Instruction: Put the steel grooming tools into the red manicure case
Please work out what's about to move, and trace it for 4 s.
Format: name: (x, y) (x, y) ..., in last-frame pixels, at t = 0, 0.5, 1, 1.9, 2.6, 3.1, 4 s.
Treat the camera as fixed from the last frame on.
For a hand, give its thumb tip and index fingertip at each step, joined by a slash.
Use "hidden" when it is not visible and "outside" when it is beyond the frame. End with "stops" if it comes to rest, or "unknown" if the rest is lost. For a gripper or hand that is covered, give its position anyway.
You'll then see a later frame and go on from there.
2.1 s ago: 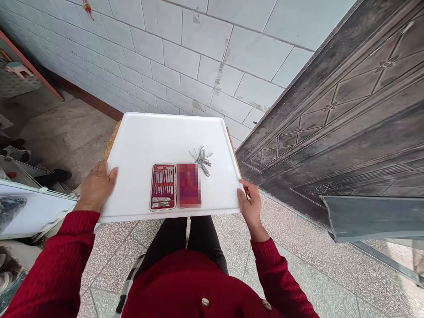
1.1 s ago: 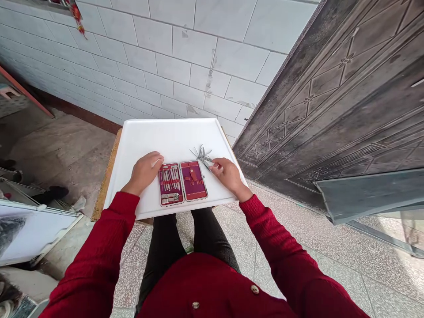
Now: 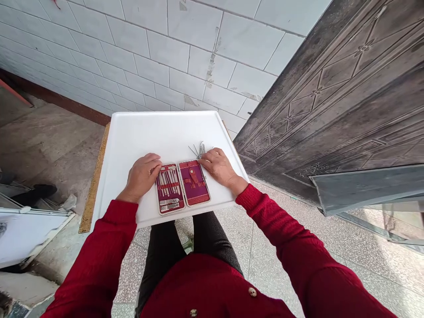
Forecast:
slim steel manicure pick: hidden hidden (207, 181) (200, 172) (200, 174) (199, 174) (197, 176)
right hand: (202, 162)/(197, 164) (208, 166)/(203, 164) (208, 179)/(207, 181) (196, 173)/(195, 159) (197, 169)/(195, 162) (197, 169)/(194, 165) (196, 170)/(194, 168)

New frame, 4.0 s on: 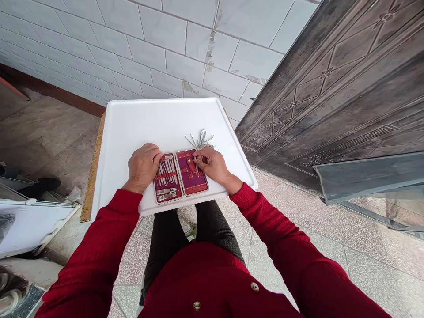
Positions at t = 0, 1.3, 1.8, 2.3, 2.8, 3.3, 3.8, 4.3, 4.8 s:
left hand: (160, 153)/(162, 158) (186, 193)/(188, 187) (186, 192)/(188, 185) (186, 192)/(187, 186) (185, 192)/(186, 186) (186, 191)/(184, 184) (184, 192)/(184, 188) (184, 192)/(184, 188) (181, 200)/(188, 195)
right hand: (195, 160)/(192, 157) (198, 158)/(193, 158) (197, 158)/(191, 159) (206, 147)/(203, 146) (201, 140)/(205, 143) (206, 137)/(208, 141) (206, 135)/(207, 139) (204, 142)/(203, 140) (203, 144)/(203, 146)

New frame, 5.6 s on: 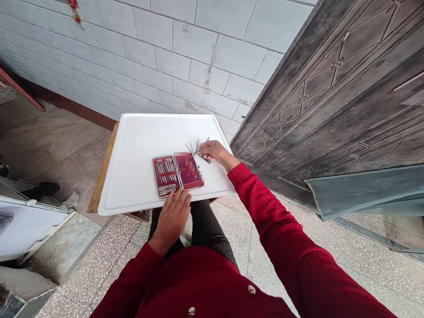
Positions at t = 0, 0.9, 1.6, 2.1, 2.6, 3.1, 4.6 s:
flat steel tweezers: (202, 150) (196, 160) (195, 163) stops
left hand: (188, 206)/(193, 195) (188, 205)/(194, 194) (188, 205)/(194, 193) (158, 189)/(162, 180) (163, 197)/(162, 185) stops
right hand: (199, 154)/(200, 150) (193, 158)/(190, 153) (194, 159)/(191, 158) (194, 161)/(191, 158) (194, 161)/(190, 158) (193, 160)/(190, 159) (192, 158)/(193, 157)

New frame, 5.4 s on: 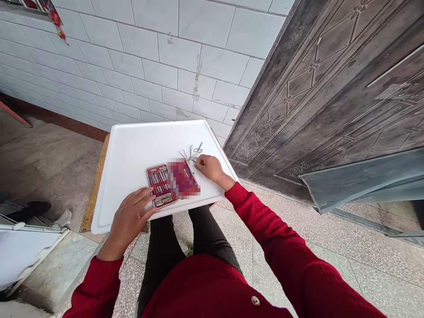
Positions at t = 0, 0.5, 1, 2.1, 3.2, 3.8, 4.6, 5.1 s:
thin steel cuticle stick: (182, 155) (182, 155) (182, 155) (188, 164) (186, 169) (189, 171) hidden hidden
right hand: (197, 165)/(198, 167) (202, 161)/(203, 164) (186, 156)/(188, 156) (190, 166)/(190, 165) (184, 163)/(183, 164) (186, 167)/(186, 165) (199, 155)/(196, 157) (197, 153)/(195, 154)

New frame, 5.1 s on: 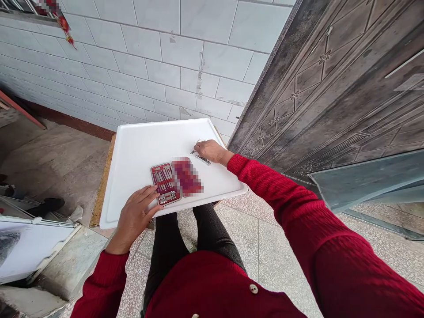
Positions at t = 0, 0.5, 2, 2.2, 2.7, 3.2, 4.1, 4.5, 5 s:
steel cuticle nippers: (197, 153) (183, 164) (183, 156) (189, 155) (189, 157) (187, 152) (189, 158) (188, 156) (186, 160)
left hand: (162, 206)/(161, 195) (161, 199)/(161, 193) (180, 167)/(183, 168) (180, 169)/(187, 168) (184, 167)/(184, 174) (172, 155)/(175, 160) (182, 167)/(188, 166) (185, 168)/(185, 176) (184, 168)/(184, 176)
right hand: (200, 151)/(198, 152) (185, 170)/(186, 169) (188, 148)/(192, 154) (192, 145)/(194, 152) (194, 149)/(197, 152) (194, 146)/(194, 151) (191, 148)/(192, 156) (193, 145)/(195, 154) (184, 154)/(189, 162)

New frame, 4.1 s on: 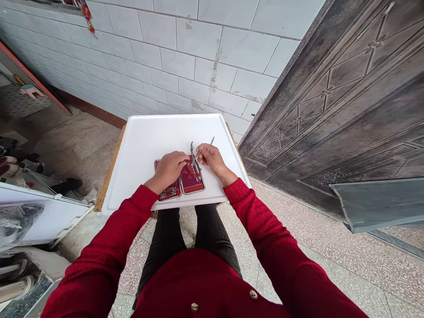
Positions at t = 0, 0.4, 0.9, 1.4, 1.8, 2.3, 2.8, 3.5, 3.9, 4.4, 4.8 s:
steel cuticle nippers: (193, 154) (193, 152) (191, 156) (192, 161) (195, 159) (197, 162) (197, 162) (197, 161) (209, 156) stops
left hand: (185, 162)/(192, 162) (189, 164)/(188, 172) (187, 164)/(187, 172) (182, 165)/(186, 164) (183, 168)/(188, 166) (184, 168)/(187, 167) (183, 168)/(186, 168) (182, 168)/(186, 168) (148, 172)/(151, 169) (157, 179)/(157, 171) (157, 179)/(158, 170)
right hand: (196, 144)/(197, 153) (199, 141)/(200, 150) (189, 150)/(194, 158) (189, 154)/(191, 162) (191, 155)/(189, 155) (193, 152)/(190, 151) (193, 154)/(190, 156) (194, 154)/(192, 160) (214, 143)/(212, 145) (212, 150)/(212, 154) (212, 150)/(212, 154)

